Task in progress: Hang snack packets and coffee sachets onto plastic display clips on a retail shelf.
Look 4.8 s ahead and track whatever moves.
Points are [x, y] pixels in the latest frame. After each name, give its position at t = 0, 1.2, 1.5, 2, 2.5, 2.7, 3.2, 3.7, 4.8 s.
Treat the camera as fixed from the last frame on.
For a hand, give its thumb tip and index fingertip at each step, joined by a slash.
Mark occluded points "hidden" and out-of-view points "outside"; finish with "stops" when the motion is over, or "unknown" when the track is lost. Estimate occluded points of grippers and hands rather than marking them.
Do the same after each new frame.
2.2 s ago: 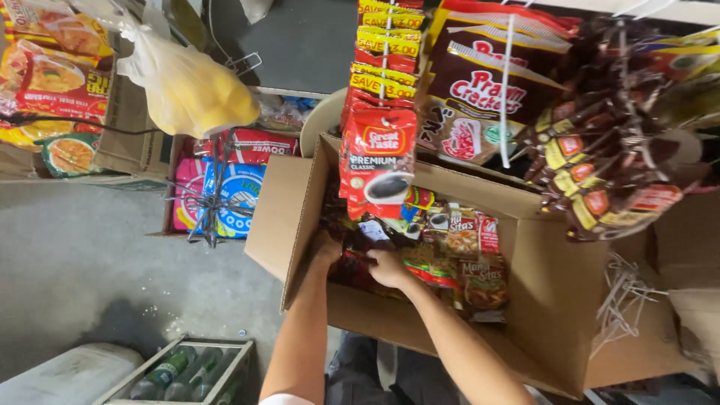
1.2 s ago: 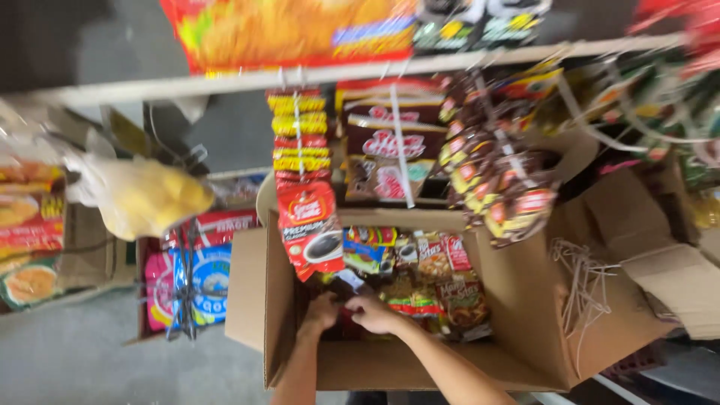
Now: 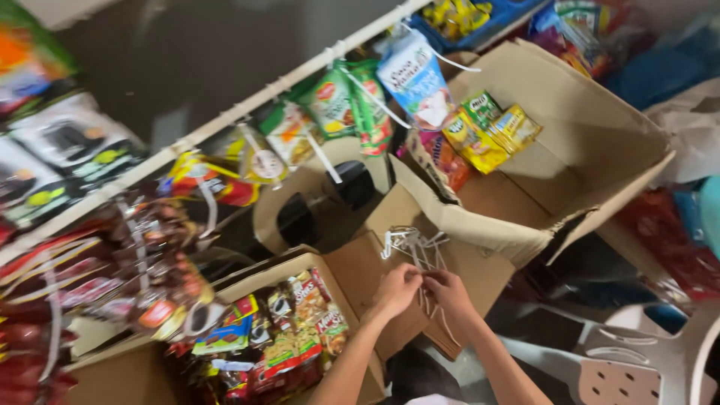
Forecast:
white display hook: hidden [432, 275] [429, 275] [428, 283] [403, 280] [370, 259] [173, 183] outside outside
left hand: [421, 276]/[419, 272] [431, 274]/[419, 265] [427, 278]/[419, 260] [423, 291]/[429, 265] [392, 256]/[396, 237] [346, 234]/[347, 214] [66, 126]/[93, 97] outside outside
right hand: [425, 276]/[420, 274] [446, 271]/[444, 273] [437, 270]/[433, 270] [434, 272]/[428, 264] [421, 274]/[416, 246] [396, 276]/[382, 256] [301, 242]/[283, 233] unknown

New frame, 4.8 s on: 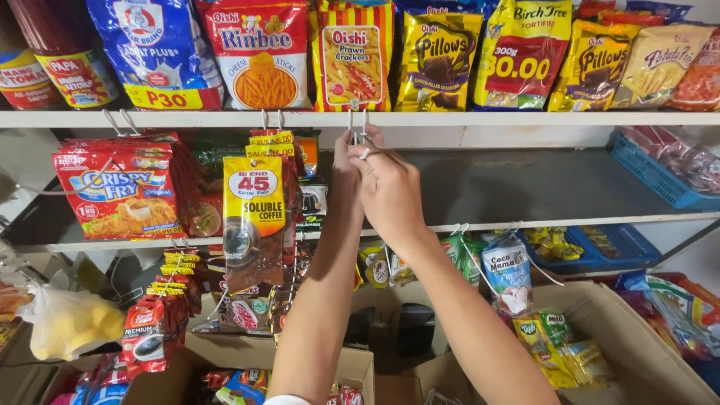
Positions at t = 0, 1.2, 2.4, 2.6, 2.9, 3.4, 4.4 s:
brown Great Taste coffee sachet: [300, 401] [300, 401] [300, 401] [300, 401] [300, 401] [300, 401] outside
left hand: [345, 135]/[366, 131] [338, 142]/[365, 141] [245, 388]/[256, 391] outside outside outside [249, 386]/[252, 389]
right hand: [357, 162]/[354, 152] [367, 175]/[367, 151] [251, 380]/[251, 374] [257, 394]/[257, 387] outside outside outside/[273, 404]

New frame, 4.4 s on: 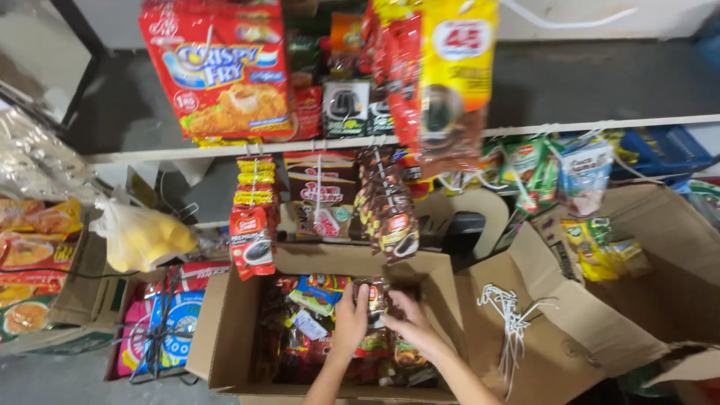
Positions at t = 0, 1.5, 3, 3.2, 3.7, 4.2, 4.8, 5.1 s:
brown Great Taste coffee sachet: [375, 301] [639, 89] [504, 35] [506, 27] [518, 40] stops
left hand: [365, 285]/[362, 288] [700, 24]/[657, 47] [500, 1]/[485, 8] [500, 7]/[484, 15] [500, 135]/[486, 101] [413, 282]/[415, 259] [354, 327]/[355, 323] [370, 325]/[362, 322]
right hand: [380, 317]/[382, 300] [716, 22]/[694, 28] outside/[519, 12] [517, 2]/[515, 17] [508, 124]/[520, 108] [423, 266]/[429, 250] [380, 328]/[381, 323] [387, 332]/[387, 328]

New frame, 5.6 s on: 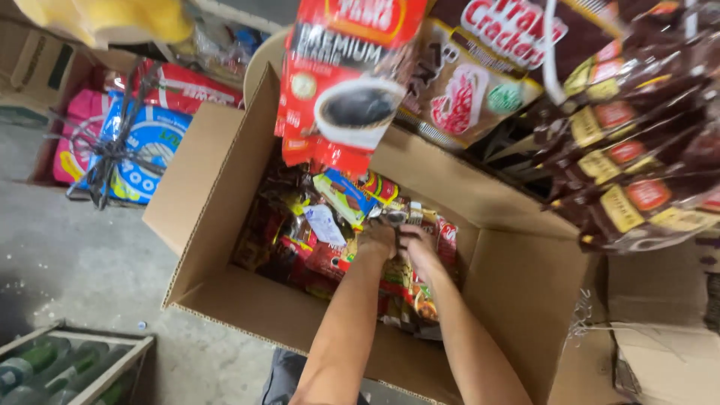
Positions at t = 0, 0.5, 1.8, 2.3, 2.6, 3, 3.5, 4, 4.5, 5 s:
brown Great Taste coffee sachet: [394, 223] [402, 228] outside [618, 393] outside outside outside outside outside outside
left hand: [393, 248]/[379, 218] [403, 241]/[383, 220] [502, 326]/[495, 314] [550, 303]/[539, 302] [627, 313]/[608, 313] [680, 362]/[658, 341] outside outside outside outside
right hand: [404, 243]/[399, 227] [406, 243]/[406, 239] [518, 323]/[510, 306] [586, 321]/[564, 304] [657, 328]/[626, 311] outside/[702, 362] outside outside outside outside

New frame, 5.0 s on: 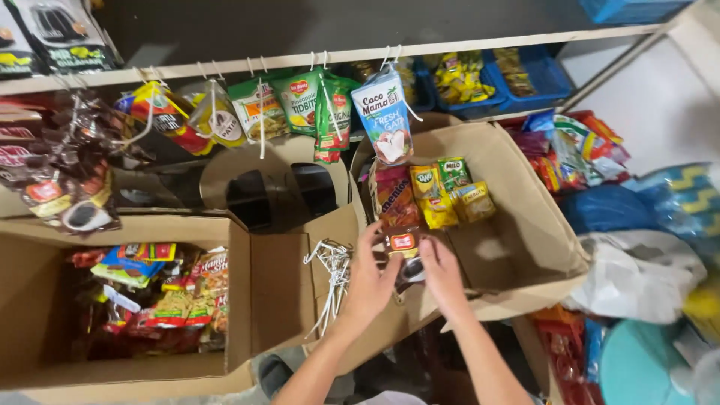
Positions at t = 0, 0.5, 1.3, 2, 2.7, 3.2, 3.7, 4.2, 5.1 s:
brown Great Taste coffee sachet: [405, 253] [417, 202] [394, 242] [399, 224] hidden hidden hidden hidden hidden
left hand: [397, 254]/[378, 222] [408, 202]/[407, 181] [391, 253]/[376, 228] [398, 230]/[389, 217] [301, 273]/[300, 266] [256, 321]/[255, 318] [261, 333]/[255, 331] [227, 334]/[223, 336] [153, 323]/[157, 311]
right hand: [426, 241]/[413, 239] [423, 211]/[421, 195] [386, 243]/[385, 232] [398, 215]/[397, 209] [306, 259]/[303, 258] [264, 319]/[261, 313] [267, 331]/[264, 325] [231, 332]/[229, 330] [177, 317]/[202, 301]

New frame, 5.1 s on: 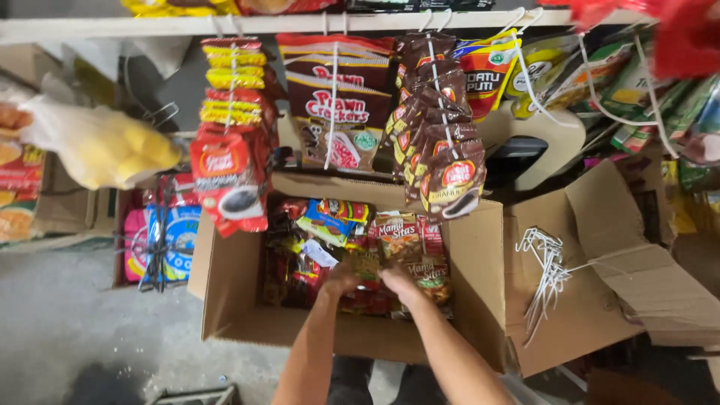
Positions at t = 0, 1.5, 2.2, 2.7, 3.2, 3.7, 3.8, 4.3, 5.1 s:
red and green seasoning packet: [367, 270] [449, 285] [634, 251] [690, 193] [658, 167] [634, 158] [643, 151] [623, 125] [605, 62]
left hand: [361, 271]/[356, 258] [452, 259]/[453, 247] [658, 244]/[655, 226] outside/[719, 162] [652, 151]/[642, 140] [625, 143]/[616, 134] [633, 138]/[624, 130] [611, 114]/[603, 111] [600, 44]/[566, 62]
right hand: [378, 267]/[394, 254] [468, 287]/[465, 269] [680, 236]/[676, 228] outside outside [701, 127]/[706, 112] [702, 126]/[712, 110] [683, 101]/[692, 89] [672, 19]/[672, 12]

